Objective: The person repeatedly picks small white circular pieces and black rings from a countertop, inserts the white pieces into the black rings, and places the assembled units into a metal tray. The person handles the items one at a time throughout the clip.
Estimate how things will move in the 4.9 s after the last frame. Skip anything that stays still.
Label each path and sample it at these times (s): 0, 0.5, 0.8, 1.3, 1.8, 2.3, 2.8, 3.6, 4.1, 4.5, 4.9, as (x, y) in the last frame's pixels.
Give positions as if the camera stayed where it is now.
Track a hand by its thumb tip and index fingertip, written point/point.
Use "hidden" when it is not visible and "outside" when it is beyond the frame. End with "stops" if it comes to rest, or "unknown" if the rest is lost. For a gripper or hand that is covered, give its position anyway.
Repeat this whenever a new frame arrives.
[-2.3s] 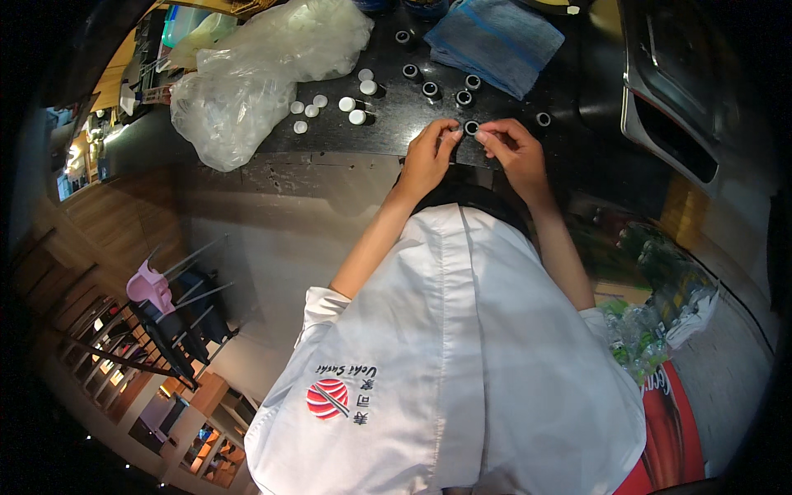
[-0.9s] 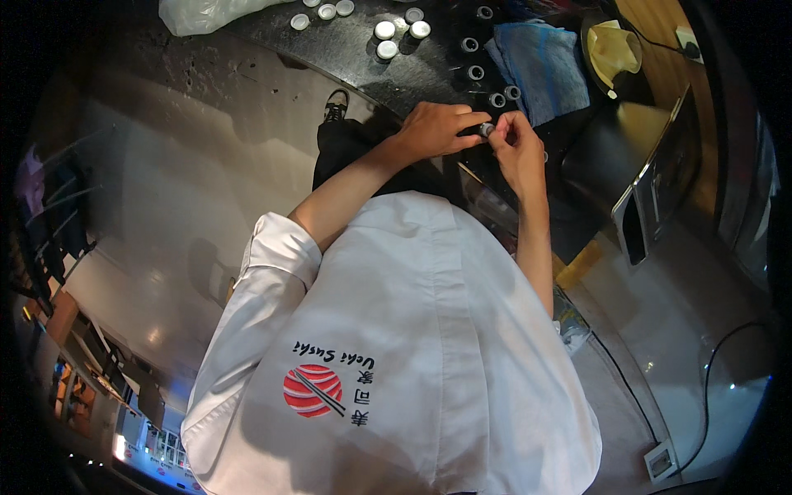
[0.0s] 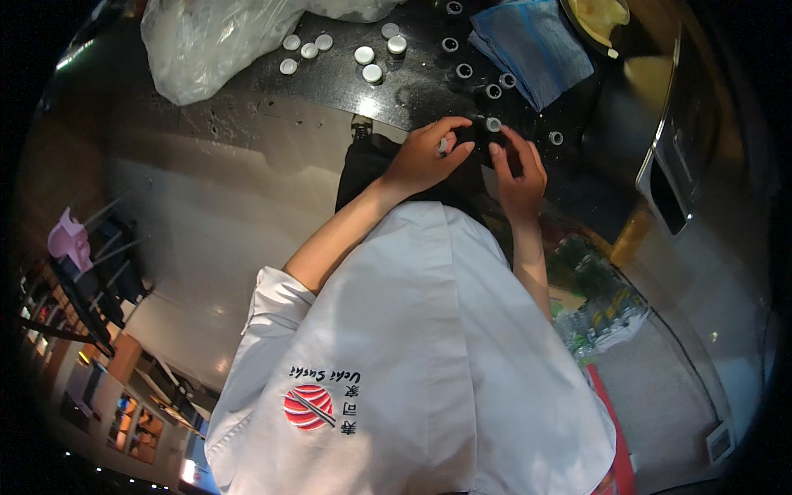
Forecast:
white screw cap: (443, 146) (452, 131) hidden hidden hidden hidden hidden hidden hidden (459, 128) (445, 158)
left hand: (469, 149)/(468, 123) (477, 135)/(479, 113) (491, 143)/(493, 122) (493, 128)/(495, 105) (492, 131)/(492, 107) (492, 134)/(497, 116) (480, 135)/(490, 114) (483, 134)/(490, 111) (487, 137)/(493, 112) (486, 138)/(482, 106) (448, 124)/(462, 122)
right hand: (494, 147)/(501, 130) (488, 131)/(496, 114) (496, 136)/(494, 122) (498, 119)/(500, 107) (500, 125)/(500, 109) (498, 126)/(493, 117) (491, 135)/(491, 118) (490, 132)/(491, 114) (490, 133)/(496, 111) (511, 150)/(516, 135) (448, 181)/(453, 156)

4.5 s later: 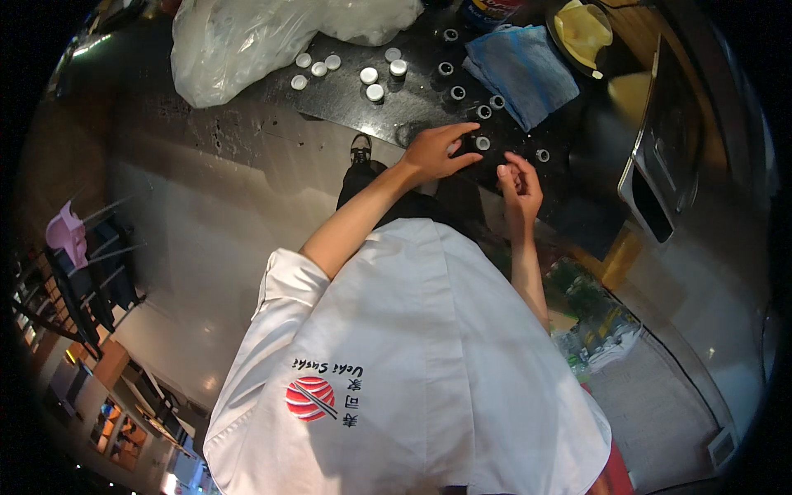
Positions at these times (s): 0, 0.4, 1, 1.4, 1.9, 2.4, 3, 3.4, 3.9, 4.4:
small dark sauce bottle: (478, 145) (478, 145) (481, 145) (479, 145) (478, 150) (525, 109) outside (357, 16) (374, 13) (396, 41)
white screw cap: (453, 147) (439, 174) (490, 169) (493, 146) (484, 147) (545, 97) hidden outside outside (426, 31)
left hand: (477, 157)/(474, 127) (442, 142)/(455, 142) (480, 155)/(482, 136) (476, 153)/(482, 141) (474, 158)/(481, 134) (526, 128)/(536, 86) outside outside/(445, 4) outside/(392, 39) (393, 52)/(433, 46)
right hand: (500, 168)/(506, 155) (441, 196)/(446, 173) (491, 174)/(491, 160) (492, 156)/(496, 139) (487, 158)/(489, 138) (576, 117)/(548, 88) unknown

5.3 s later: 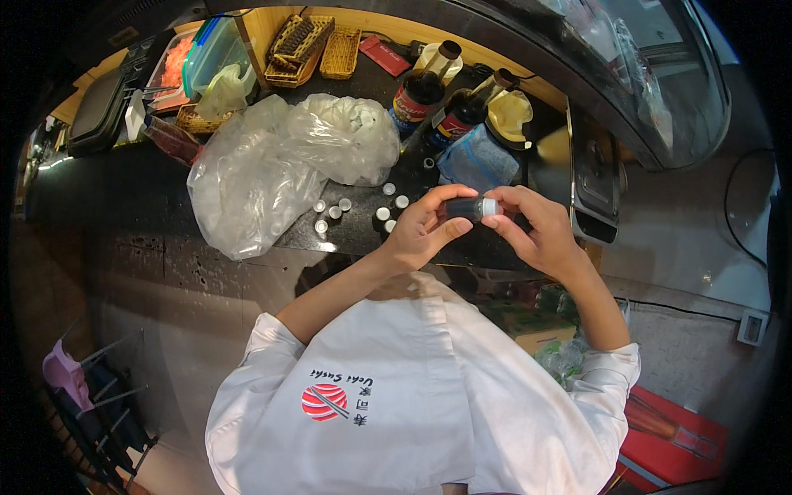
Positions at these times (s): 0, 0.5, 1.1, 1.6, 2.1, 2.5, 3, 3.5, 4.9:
small dark sauce bottle: (467, 209) (471, 210) (474, 212) (482, 264) (450, 254) (427, 257) (406, 226) stops
white screw cap: (490, 208) (494, 208) (495, 210) (479, 241) (461, 242) (441, 255) (408, 220) stops
white screw cap: (334, 212) (334, 212) (334, 212) (334, 212) (334, 212) (334, 212) (343, 211) (352, 210) (463, 255)
left hand: (464, 219)/(473, 192) (472, 226)/(477, 193) (472, 225)/(477, 199) (456, 251)/(467, 244) (433, 238)/(449, 249) (417, 249)/(429, 253) (341, 219)/(337, 203) (354, 216)/(347, 203) (461, 263)/(469, 246)
right hand: (490, 227)/(492, 199) (493, 223)/(495, 196) (496, 224)/(495, 199) (485, 232)/(481, 232) (463, 246)/(460, 229) (437, 263)/(436, 247) (405, 233)/(412, 216) (432, 236)/(419, 231) (465, 245)/(454, 244)

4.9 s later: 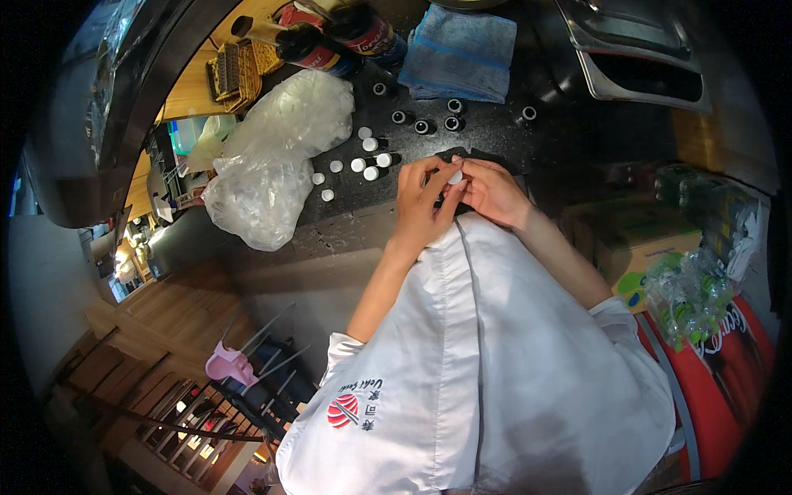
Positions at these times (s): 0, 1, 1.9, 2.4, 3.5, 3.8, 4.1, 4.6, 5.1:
white screw cap: (454, 177) (458, 159) (465, 164) (469, 166) (461, 179) (485, 195) (474, 173) (447, 178) (471, 164)
left hand: (458, 186)/(454, 165) (463, 167)/(453, 150) (479, 188)/(484, 170) (470, 179)/(469, 161) (471, 191)/(462, 171) (485, 208)/(448, 153) (455, 198)/(427, 156) (390, 173)/(429, 159) (396, 176)/(442, 165)
right hand: (464, 160)/(449, 163) (479, 157)/(465, 157) (469, 148)/(450, 157) (477, 146)/(452, 151) (474, 161)/(455, 171) (493, 166)/(469, 173) (485, 153)/(461, 161) (445, 186)/(439, 169) (481, 149)/(460, 154)

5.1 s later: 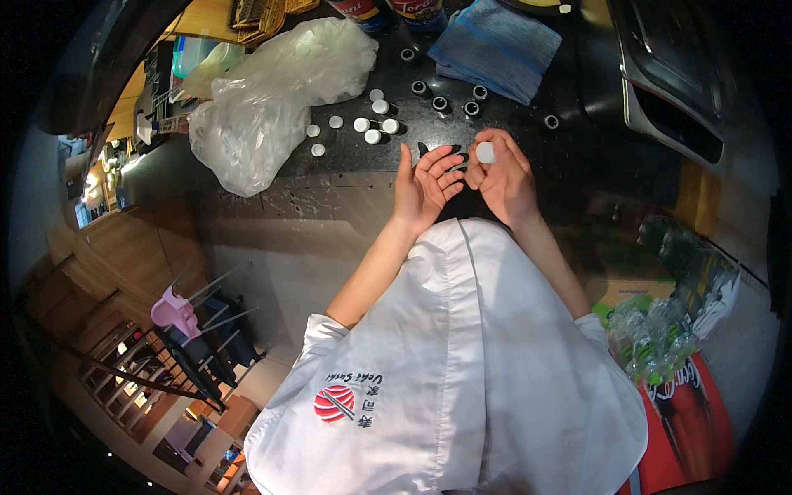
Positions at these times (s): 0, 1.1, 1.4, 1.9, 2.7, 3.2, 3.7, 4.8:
white screw cap: (485, 152) (454, 171) (472, 157) (477, 151) (464, 156) (454, 166) (454, 153) (422, 149)
left hand: (399, 146)/(449, 148) (429, 141)/(466, 129) (416, 149)/(450, 139) (449, 155)/(454, 145) (460, 162)/(457, 142) (451, 166)/(454, 147) (454, 163)/(452, 142) (439, 154)/(409, 138)
right hand: (500, 140)/(477, 139) (459, 177)/(456, 165) (475, 165)/(473, 151) (487, 145)/(477, 134) (469, 163)/(463, 143) (463, 173)/(457, 159) (463, 154)/(454, 145) (446, 170)/(436, 147)

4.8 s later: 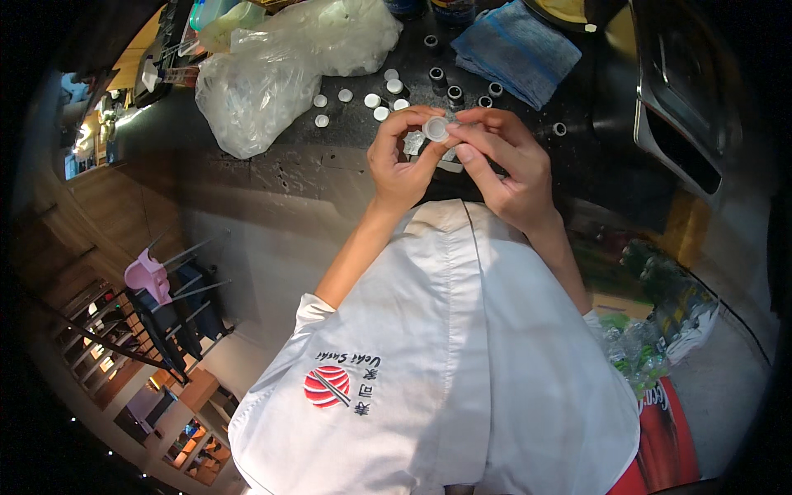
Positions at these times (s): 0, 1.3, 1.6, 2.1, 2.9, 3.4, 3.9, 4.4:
white screw cap: (437, 129) (459, 133) (456, 152) (454, 170) (466, 135) hidden hidden hidden
translucent inner bottle plug: hidden (468, 135) (466, 153) (487, 147) (514, 140) (522, 132) (520, 128) hidden
small dark sauce bottle: (484, 104) (484, 104) (484, 104) (484, 104) (484, 104) (490, 110) (486, 99) (544, 71)
left hand: (451, 138)/(425, 116) (459, 146)/(457, 121) (455, 163)/(459, 141) (458, 184)/(455, 162) (468, 145)/(470, 119) (467, 145)/(472, 120) (460, 136)/(465, 112) (477, 99)/(481, 61)
right hand: (458, 153)/(452, 129) (461, 149)/(471, 123) (461, 162)/(467, 146) (466, 169)/(467, 161) (528, 135)/(516, 130) (490, 125)/(514, 122) (494, 115)/(512, 113) (553, 102)/(577, 100)

